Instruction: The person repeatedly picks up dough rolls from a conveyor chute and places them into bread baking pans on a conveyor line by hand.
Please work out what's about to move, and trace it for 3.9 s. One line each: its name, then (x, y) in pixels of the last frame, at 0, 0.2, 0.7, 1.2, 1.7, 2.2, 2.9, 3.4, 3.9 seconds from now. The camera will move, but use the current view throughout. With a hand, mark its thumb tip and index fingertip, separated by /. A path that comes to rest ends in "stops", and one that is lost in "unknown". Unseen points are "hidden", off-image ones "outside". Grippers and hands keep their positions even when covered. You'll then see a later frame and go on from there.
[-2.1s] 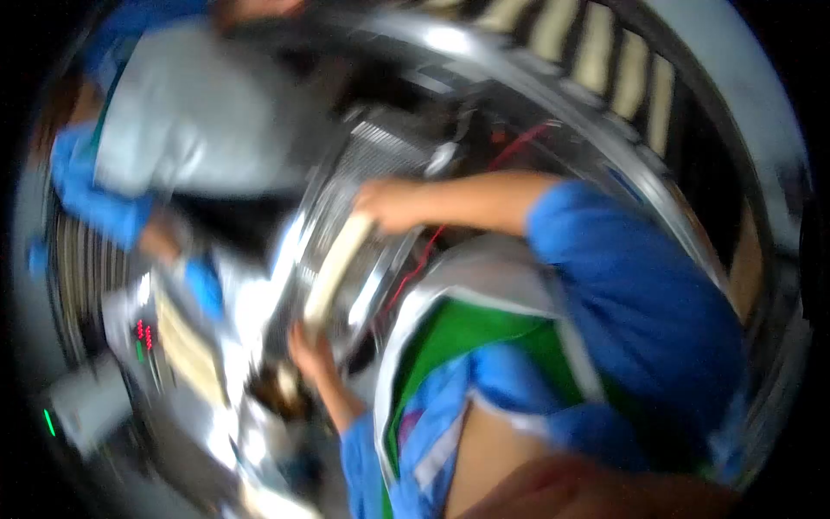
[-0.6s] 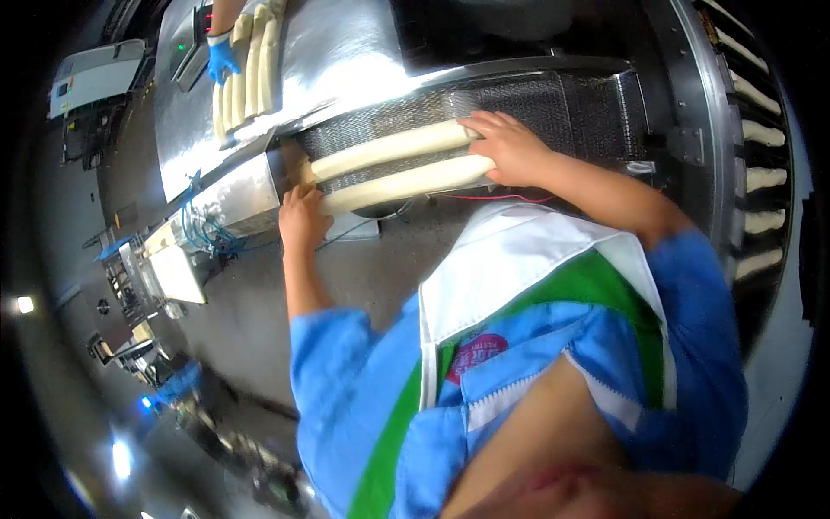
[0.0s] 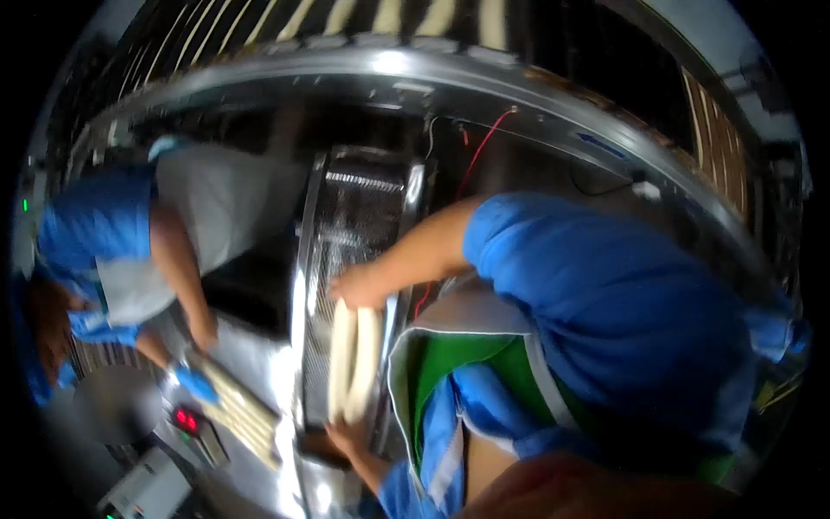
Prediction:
long pale dough roll: (367, 357) (377, 365) (625, 28) (634, 37) (615, 49) stops
long pale dough roll: (341, 357) (356, 358) (605, 10) (615, 8) (563, 7) (537, 15) (478, 21) stops
long pale dough roll: hidden hidden hidden hidden hidden hidden (541, 350) (547, 364) (739, 238)
left hand: (358, 418)/(336, 414) (349, 428)/(327, 413) (602, 72)/(592, 35) (653, 86)/(641, 66) (543, 56)/(528, 47) (566, 107)/(565, 89) (559, 376)/(545, 377) (528, 421)/(511, 417) (720, 365)/(730, 366)
right hand: (375, 307)/(366, 306) (425, 304)/(411, 297) (658, 3)/outside outside (603, 27)/(593, 22) outside (603, 151)/(589, 148) (591, 311)/(578, 311) (770, 134)/(773, 119)

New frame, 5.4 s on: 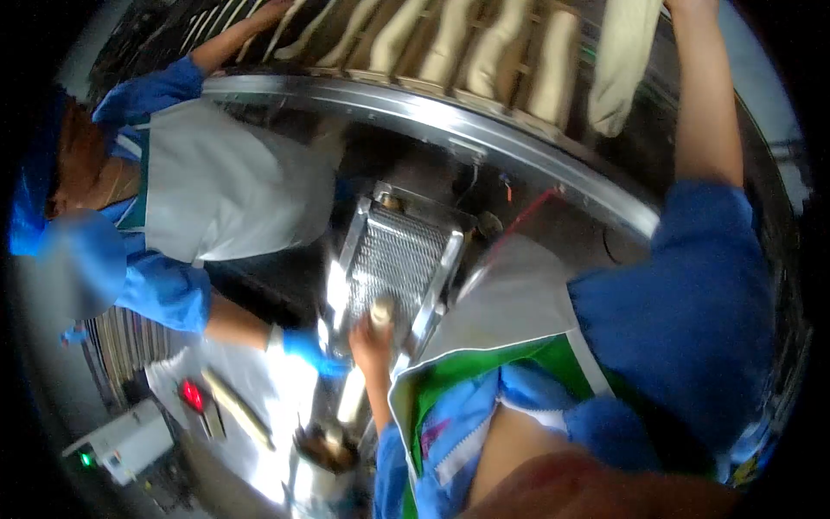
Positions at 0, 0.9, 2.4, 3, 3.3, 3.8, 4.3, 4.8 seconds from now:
long pale dough roll: (625, 54) (685, 85) outside stops
long pale dough roll: (361, 370) (434, 235) (553, 9) stops
long pale dough roll: hidden hidden hidden (414, 373) (412, 374) (416, 359) (428, 339) (456, 316)
left hand: (393, 322)/(372, 314) (504, 220)/(475, 199) (487, 219)/(475, 211) (446, 346)/(427, 349) (421, 372)/(402, 370) (421, 354)/(411, 351) (422, 374)/(408, 369) (438, 374)/(423, 367)

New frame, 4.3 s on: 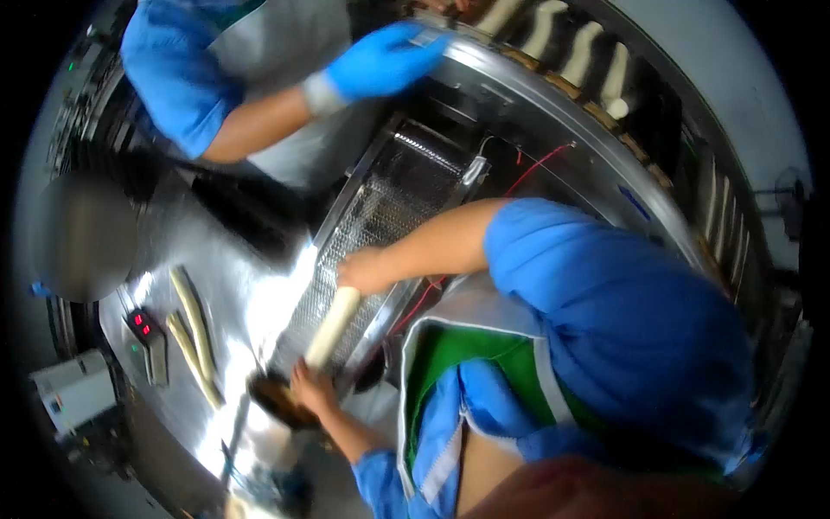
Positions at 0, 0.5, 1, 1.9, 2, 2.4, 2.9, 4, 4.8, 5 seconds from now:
long pale dough roll: (332, 327) (372, 297) (657, 117) (639, 84) stops
long pale dough roll: hidden hidden hidden (339, 309) (335, 317) (333, 312) (356, 285) (698, 108) (657, 101) (657, 101)
left hand: (315, 370)/(301, 359) (328, 367)/(313, 353) (669, 136)/(670, 104) (354, 327)/(325, 307) (337, 342)/(311, 320) (314, 363)/(300, 353) (327, 349)/(310, 339) (572, 142)/(558, 130) (351, 343)/(323, 334) (334, 365)/(307, 356)
right hand: (364, 291)/(349, 288) (431, 250)/(418, 238) (700, 81)/(701, 69) (608, 99)/(608, 85) (555, 115)/(548, 99) (387, 241)/(367, 241) (391, 243)/(381, 237) (676, 113)/(674, 108) (475, 169)/(456, 157) (414, 218)/(385, 208)

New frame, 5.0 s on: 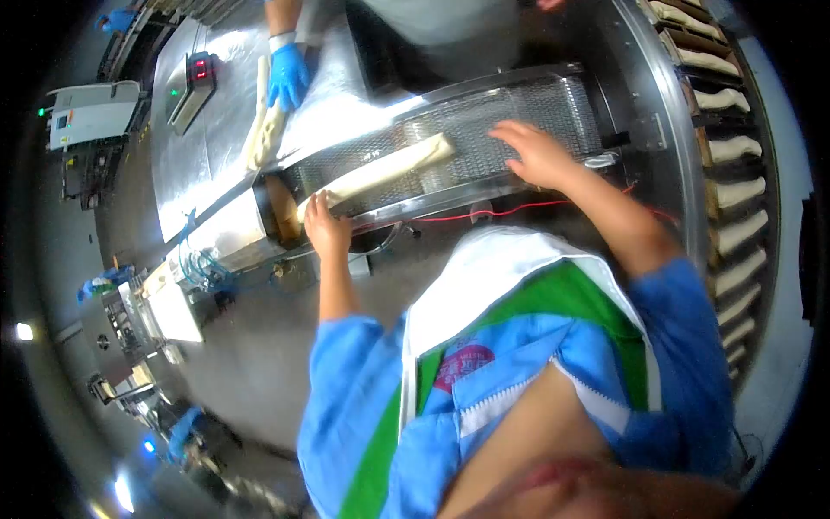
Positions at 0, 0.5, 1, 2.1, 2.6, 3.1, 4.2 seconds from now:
long pale dough roll: (376, 171) (412, 161) (455, 154) (417, 193) (456, 174) (459, 168) (395, 195)
long pale dough roll: hidden hidden (299, 194) (331, 187) (325, 140) (219, 160) (187, 181)
left hand: (339, 217)/(324, 193) (348, 202)/(341, 182) (388, 198)/(378, 181) (367, 232)/(356, 212) (371, 225)/(360, 211) (368, 215)/(358, 203) (313, 242)/(307, 232)
right hand: (512, 162)/(497, 133) (473, 153)/(464, 123) (524, 148)/(519, 126) (359, 178)/(346, 171) (334, 138)/(332, 129) (218, 132)/(210, 121) (449, 176)/(436, 162)

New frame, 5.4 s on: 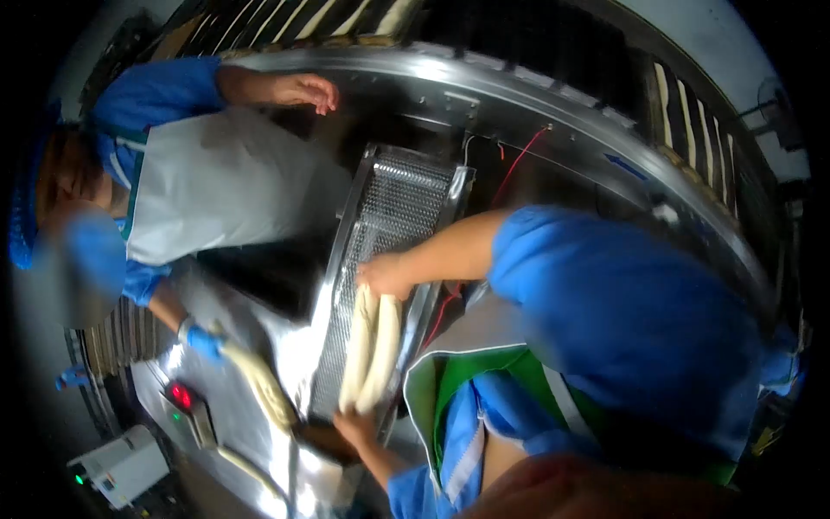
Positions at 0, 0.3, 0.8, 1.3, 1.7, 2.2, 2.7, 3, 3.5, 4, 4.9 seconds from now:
long pale dough roll: (384, 350) (387, 327) (533, 29) (555, 37) (435, 40) stops
long pale dough roll: (359, 344) (361, 322) (505, 29) (387, 32) stops
left hand: (369, 410)/(349, 403) (350, 390)/(333, 376) (521, 65)/(502, 49) (562, 64)/(542, 51) (449, 155)/(442, 141) (331, 451)/(310, 449) (334, 447)/(313, 448) (332, 424)/(311, 418) (308, 448)/(297, 443) (335, 75)/(353, 66) (411, 20)/(413, 13)
right hand: (400, 298)/(386, 296) (433, 267)/(420, 260) outside (569, 10)/(557, 2) (500, 44)/(497, 40) (399, 286)/(381, 280) (414, 274)/(396, 261) (505, 188)/(498, 166) (579, 199)/(582, 175) (610, 220)/(616, 201) (607, 293)/(612, 273)

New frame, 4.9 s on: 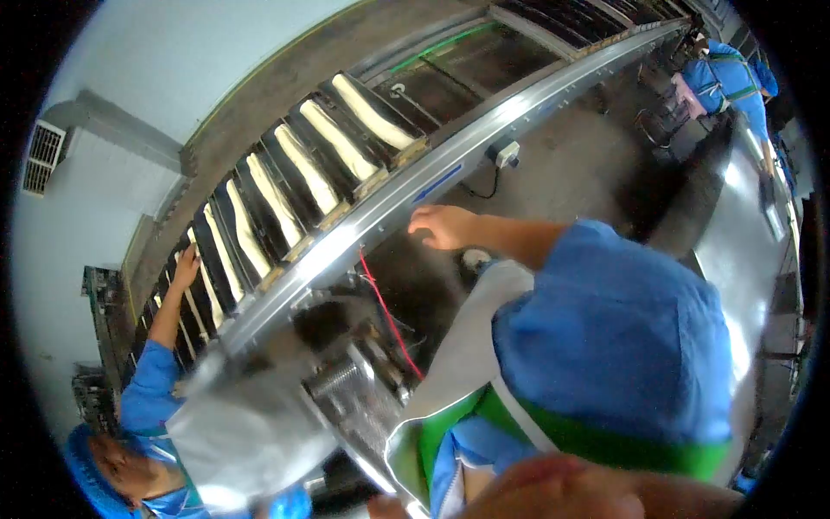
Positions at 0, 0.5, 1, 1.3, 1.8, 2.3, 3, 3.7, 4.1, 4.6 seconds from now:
long pale dough roll: hidden (279, 386) outside (479, 13) (450, 52) (419, 83) (419, 83) hidden hidden hidden
left hand: (204, 258)/(200, 251) (137, 283)/(128, 276) outside outside (309, 222)/(307, 225) (346, 286)/(336, 290) (451, 465)/(442, 476) (478, 514)/outside (453, 499)/(444, 503) (440, 480)/(422, 492)
right hand: (425, 245)/(412, 233) (377, 279)/(316, 246) (491, 37)/(488, 19) (505, 44)/(504, 37) (454, 62)/(457, 55) (457, 79)/(465, 74) (378, 259)/(355, 251) (396, 382)/(372, 387) (404, 359)/(381, 364) (410, 391)/(388, 396)

